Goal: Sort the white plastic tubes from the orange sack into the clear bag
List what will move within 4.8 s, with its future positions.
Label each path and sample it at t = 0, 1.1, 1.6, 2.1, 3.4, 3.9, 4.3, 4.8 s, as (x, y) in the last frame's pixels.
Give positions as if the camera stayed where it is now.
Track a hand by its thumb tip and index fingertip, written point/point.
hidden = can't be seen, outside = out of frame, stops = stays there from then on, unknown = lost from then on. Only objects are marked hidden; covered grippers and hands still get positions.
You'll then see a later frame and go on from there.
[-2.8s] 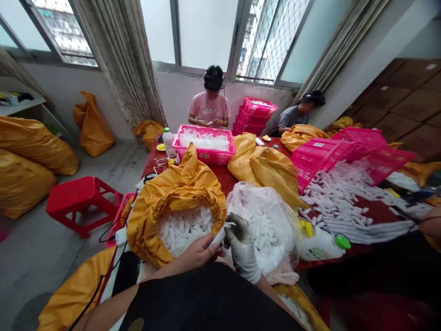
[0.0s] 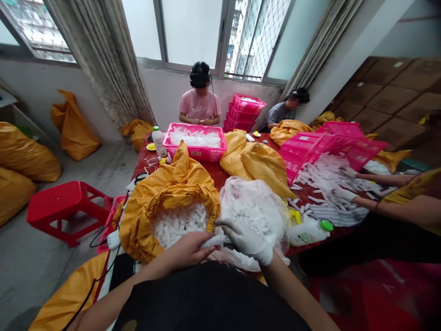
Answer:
white plastic tube: (214, 241) (225, 251) hidden hidden hidden hidden hidden hidden
white plastic tube: hidden hidden hidden (190, 221) (216, 246) hidden hidden hidden
white plastic tube: hidden hidden hidden hidden hidden hidden (188, 222) (200, 225)
left hand: (215, 248)/(221, 243) (221, 253)/(224, 243) (184, 222)/(181, 218) (190, 221)/(189, 219) (219, 240)/(221, 257) (181, 230)/(179, 227) (190, 224)/(190, 219) (205, 229)/(204, 222)
right hand: (219, 231)/(211, 228) (229, 237)/(231, 232) unknown

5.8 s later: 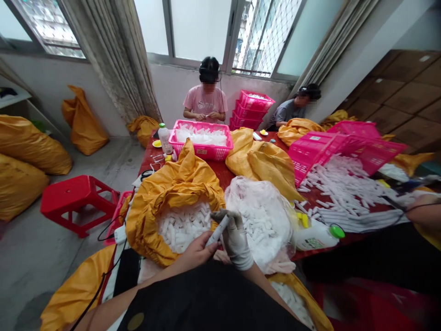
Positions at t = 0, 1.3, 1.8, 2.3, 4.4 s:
white plastic tube: (218, 232) (226, 257) hidden hidden hidden
left hand: (221, 242)/(222, 238) (223, 252)/(218, 262) (175, 238)/(177, 236) (204, 239)/(205, 235) (188, 235)/(188, 228)

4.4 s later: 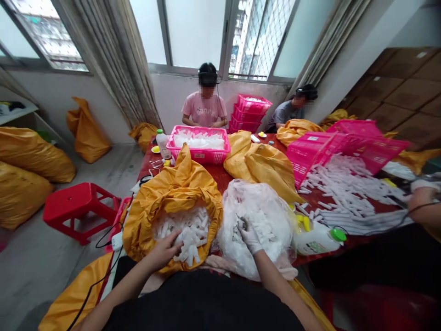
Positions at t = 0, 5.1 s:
left hand: (183, 240)/(184, 233) (188, 242)/(195, 242)
right hand: (241, 222)/(241, 217) (236, 226)/(234, 224)

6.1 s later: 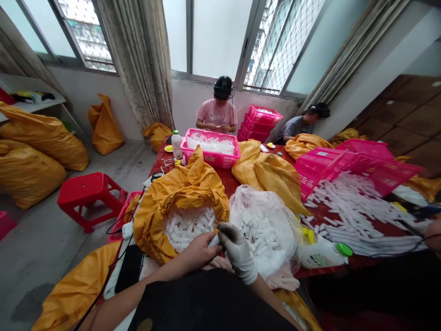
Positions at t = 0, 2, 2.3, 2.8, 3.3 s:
white plastic tube: hidden (205, 240) (218, 238) (222, 236) (220, 243)
left hand: (227, 248)/(223, 246) (205, 243)/(209, 235) (216, 245)/(215, 246) (224, 242)/(223, 245) (227, 254)/(224, 257)
right hand: (221, 231)/(223, 224) (237, 224)/(233, 226) (222, 229)/(226, 238) (227, 221)/(227, 217) (226, 232)/(227, 227)

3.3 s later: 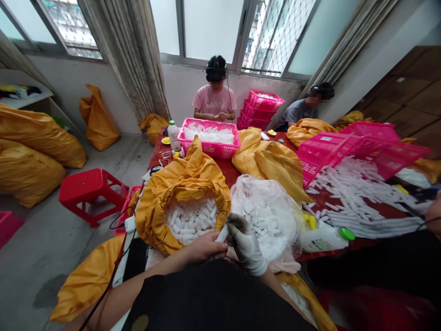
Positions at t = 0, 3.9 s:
left hand: (229, 246)/(226, 248) (211, 233)/(207, 229)

